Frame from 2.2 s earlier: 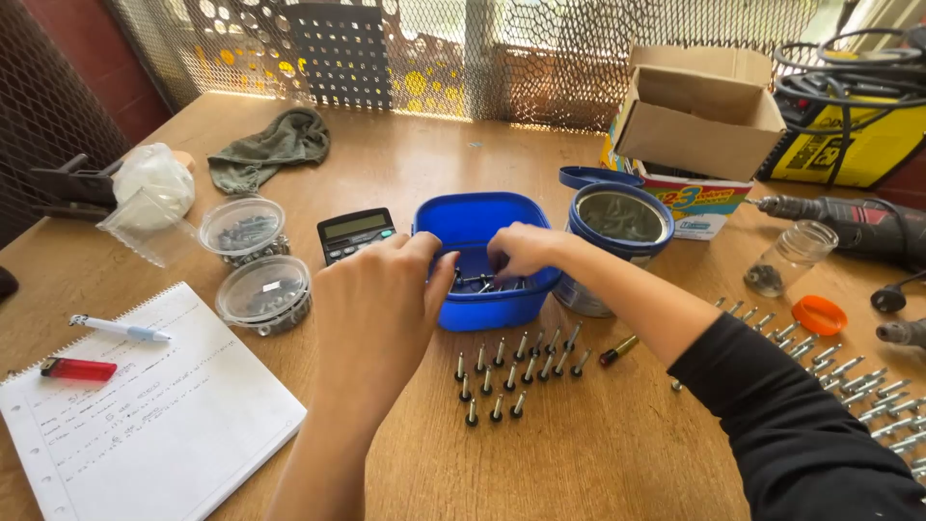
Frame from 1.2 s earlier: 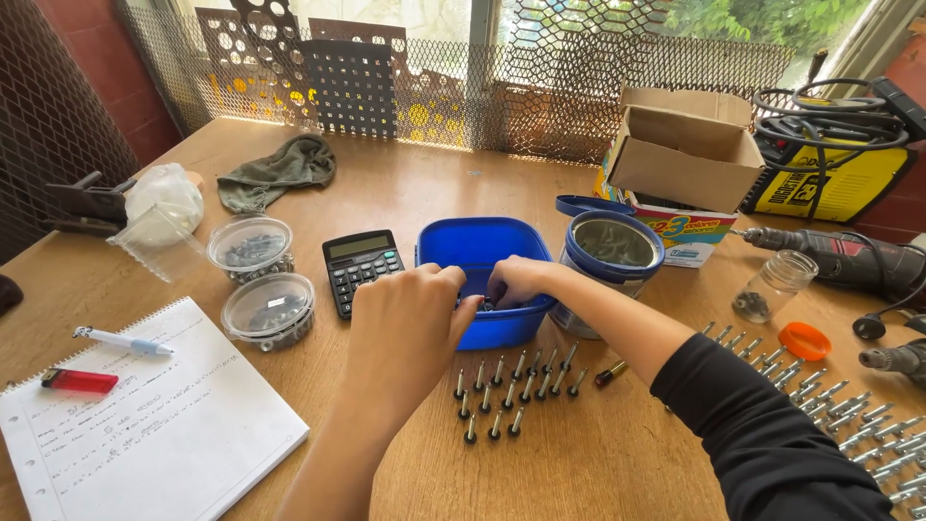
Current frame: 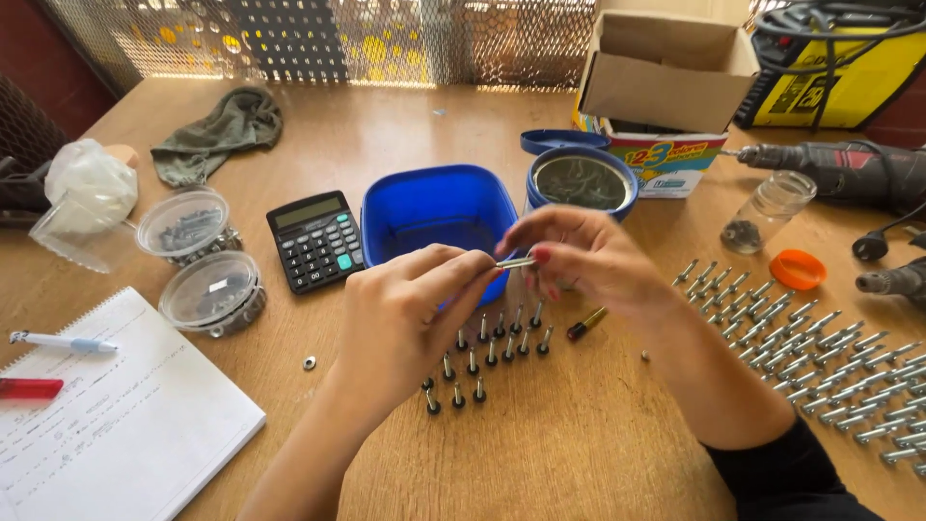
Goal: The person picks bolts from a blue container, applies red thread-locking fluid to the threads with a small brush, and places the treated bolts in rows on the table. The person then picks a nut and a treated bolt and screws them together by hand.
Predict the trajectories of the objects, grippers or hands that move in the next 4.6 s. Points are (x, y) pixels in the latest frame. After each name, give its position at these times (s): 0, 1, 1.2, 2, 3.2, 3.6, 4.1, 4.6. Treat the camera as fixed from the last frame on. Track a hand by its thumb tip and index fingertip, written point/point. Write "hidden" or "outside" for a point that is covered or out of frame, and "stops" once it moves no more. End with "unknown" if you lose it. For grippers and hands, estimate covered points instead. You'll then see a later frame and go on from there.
silver bolt with black washer: (509, 263) hidden hidden (492, 383) stops
silver bolt with black washer: hidden hidden hidden hidden (445, 242) (484, 283) (527, 369) (508, 376)
left hand: (489, 275)/(496, 269) (490, 362)/(496, 372) (477, 355)/(491, 369) (382, 274)/(346, 294) (434, 269)/(433, 255) (476, 299)/(488, 279) (520, 363)/(528, 360) (502, 369)/(509, 360)
right hand: (535, 252)/(511, 233) (597, 243)/(569, 220) (600, 244)/(570, 220) (464, 272)/(459, 265) (467, 233)/(463, 231) (508, 265)/(500, 269) (553, 251)/(547, 248) (551, 258)/(542, 253)

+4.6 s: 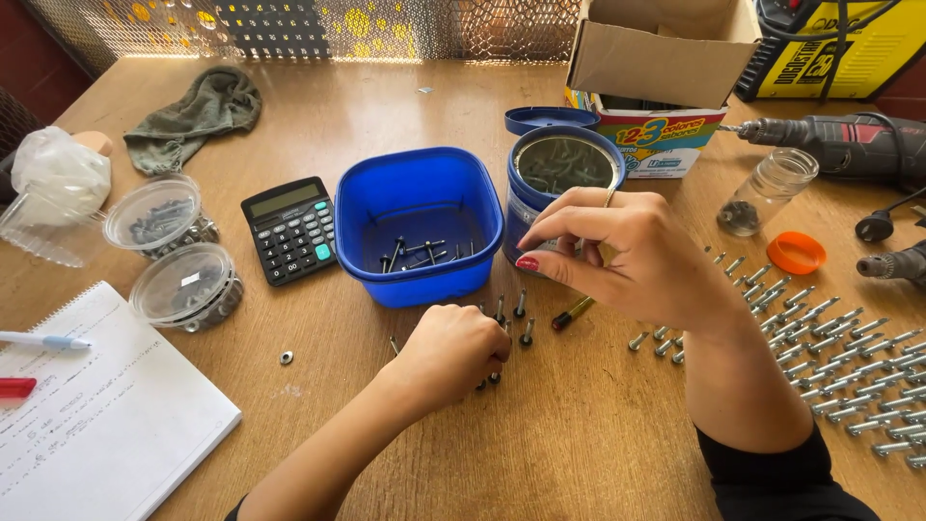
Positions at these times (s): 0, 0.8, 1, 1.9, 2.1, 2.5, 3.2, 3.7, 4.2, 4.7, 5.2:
silver bolt with black washer: hidden hidden hidden (438, 244) (433, 229) (458, 248) (524, 370) (516, 373) stops
left hand: (488, 366)/(495, 357) (444, 323)/(441, 303) (386, 269)/(376, 259) (388, 275)/(379, 266) (388, 268)/(379, 256) (427, 255)/(435, 247) (527, 365)/(515, 370) (511, 361)/(504, 367) (407, 283)/(404, 275) (335, 259)/(326, 253) (343, 270)/(340, 258)
right hand: (530, 257)/(521, 252) (492, 258)/(486, 252) (436, 234)/(433, 231) (462, 258)/(450, 246) (462, 225)/(447, 213) (491, 252)/(483, 232) (578, 239)/(550, 179) (572, 251)/(545, 186) (511, 247)/(495, 213) (447, 259)/(449, 244) (465, 272)/(466, 260)

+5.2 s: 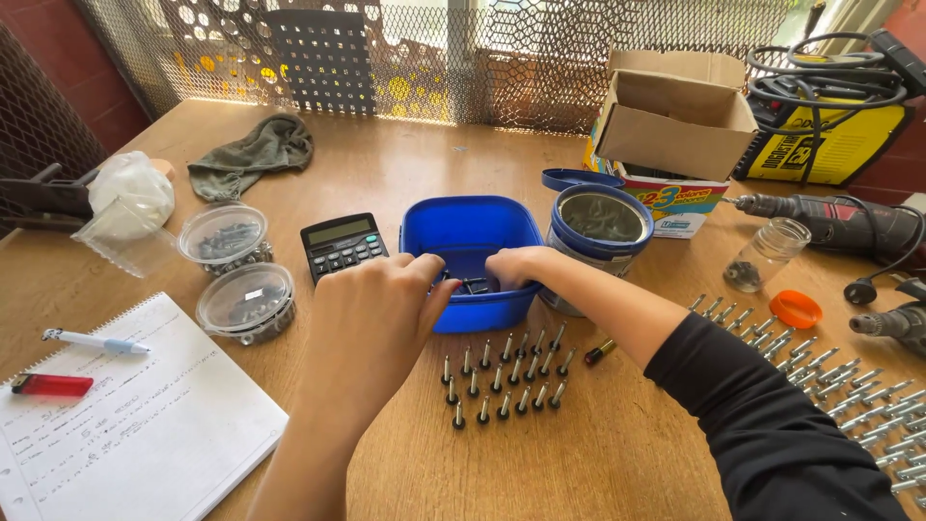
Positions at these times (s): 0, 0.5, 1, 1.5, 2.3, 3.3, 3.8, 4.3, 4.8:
silver bolt with black washer: hidden (494, 286) (522, 310) (548, 310) hidden (571, 394) stops
left hand: (446, 282)/(438, 273) (453, 284)/(442, 275) (509, 313)/(517, 312) (559, 317)/(563, 306) (549, 378)/(567, 391) (542, 332)/(520, 334) (440, 267)/(424, 269) (455, 276)/(421, 298) (464, 273)/(435, 292)
right hand: (502, 307)/(501, 297) (508, 285)/(507, 277) (543, 313)/(530, 303) (571, 307)/(555, 307) (625, 261)/(607, 238) (595, 273)/(581, 258) (489, 289)/(486, 279) (491, 298)/(485, 299) (477, 265)/(480, 257)

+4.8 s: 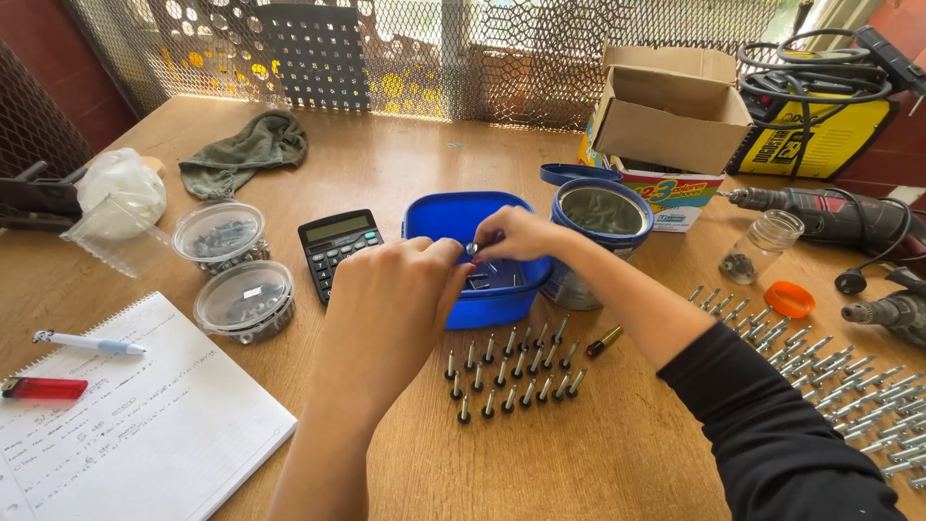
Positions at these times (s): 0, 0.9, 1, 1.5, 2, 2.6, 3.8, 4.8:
silver bolt with black washer: (476, 247) (530, 261) (527, 270) (517, 375) (487, 415) (464, 446) (457, 449) (457, 449)
left hand: (469, 267)/(439, 287) (514, 277)/(514, 268) (514, 281)/(518, 273) (498, 372)/(491, 375) (462, 413)/(469, 437) (466, 408)/(471, 403) (480, 286)/(486, 276) (494, 303)/(494, 288)
right hand: (476, 261)/(478, 253) (548, 257)/(533, 246) (544, 268)/(528, 262) (557, 290)/(534, 276) (575, 316)/(545, 291) (588, 323)/(557, 302) (582, 266)/(581, 244) (599, 258)/(589, 241)

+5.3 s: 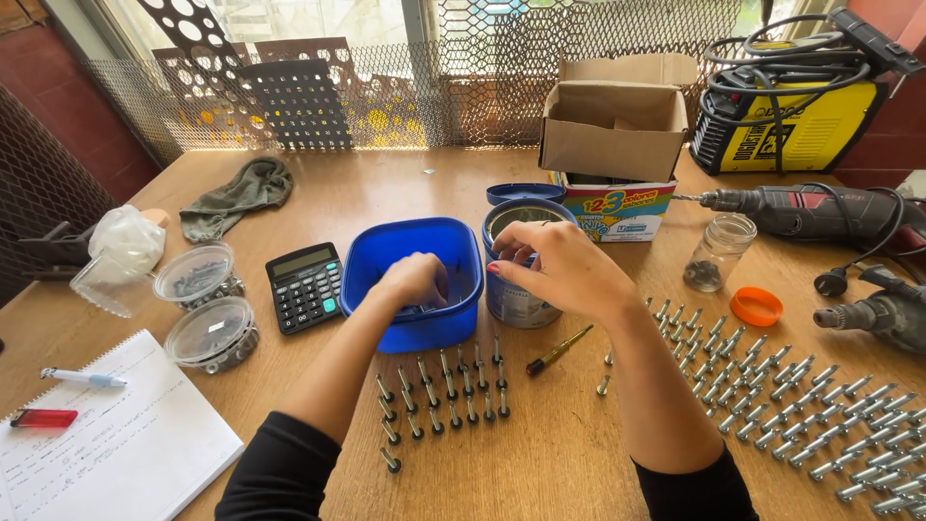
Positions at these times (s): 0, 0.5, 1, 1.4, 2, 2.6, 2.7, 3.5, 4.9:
silver bolt with black washer: (438, 297) (433, 264) (417, 248) (422, 401) (417, 454) (411, 457) stops
silver bolt with black washer: hidden hidden hidden hidden hidden hidden (432, 283) (424, 249) (429, 452)
left hand: (450, 308)/(446, 295) (424, 239)/(416, 224) (398, 257)/(388, 237) (402, 300)/(419, 291) (421, 306)/(433, 307) (432, 313)/(432, 299) (435, 293)/(433, 286) (433, 258)/(404, 249) (424, 307)/(428, 295)
right hand: (499, 267)/(493, 252) (450, 287)/(443, 262) (446, 258)/(442, 245) (426, 383)/(415, 385) (413, 444)/(417, 448) (406, 448)/(415, 428) (408, 425)/(411, 415) (444, 292)/(442, 272) (435, 447)/(438, 448)

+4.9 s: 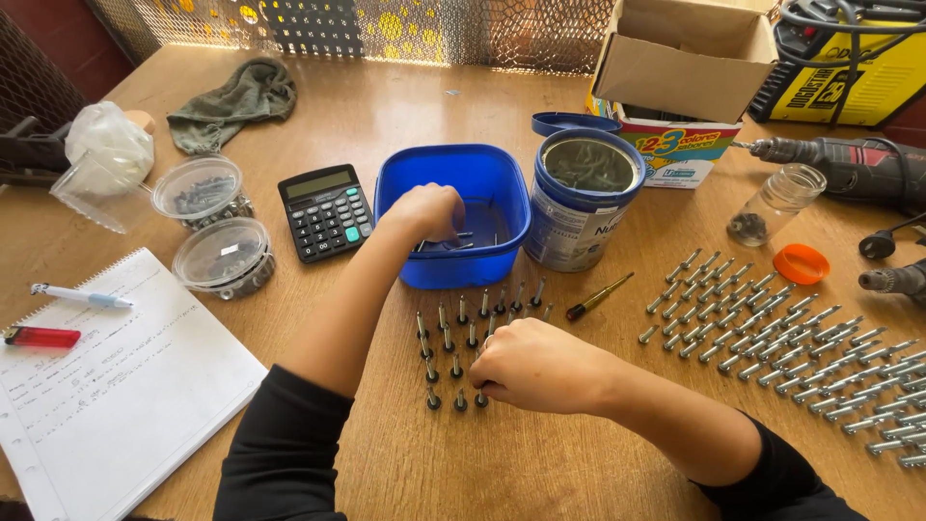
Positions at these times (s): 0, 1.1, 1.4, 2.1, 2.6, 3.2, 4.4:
silver bolt with black washer: hidden (488, 211) (530, 209) (556, 254) (505, 387) (507, 391) (534, 396)
left hand: (458, 242)/(462, 229) (480, 224)/(473, 216) (519, 227)/(514, 212) (532, 268)/(539, 256) (499, 264)/(509, 237) (492, 266)/(502, 242) (459, 261)/(460, 248)
right hand: (487, 389)/(488, 391) (554, 312)/(536, 293) (583, 255)/(573, 232) (581, 254)/(575, 246) (509, 376)/(518, 377) (518, 381)/(526, 376) (579, 315)/(582, 297)

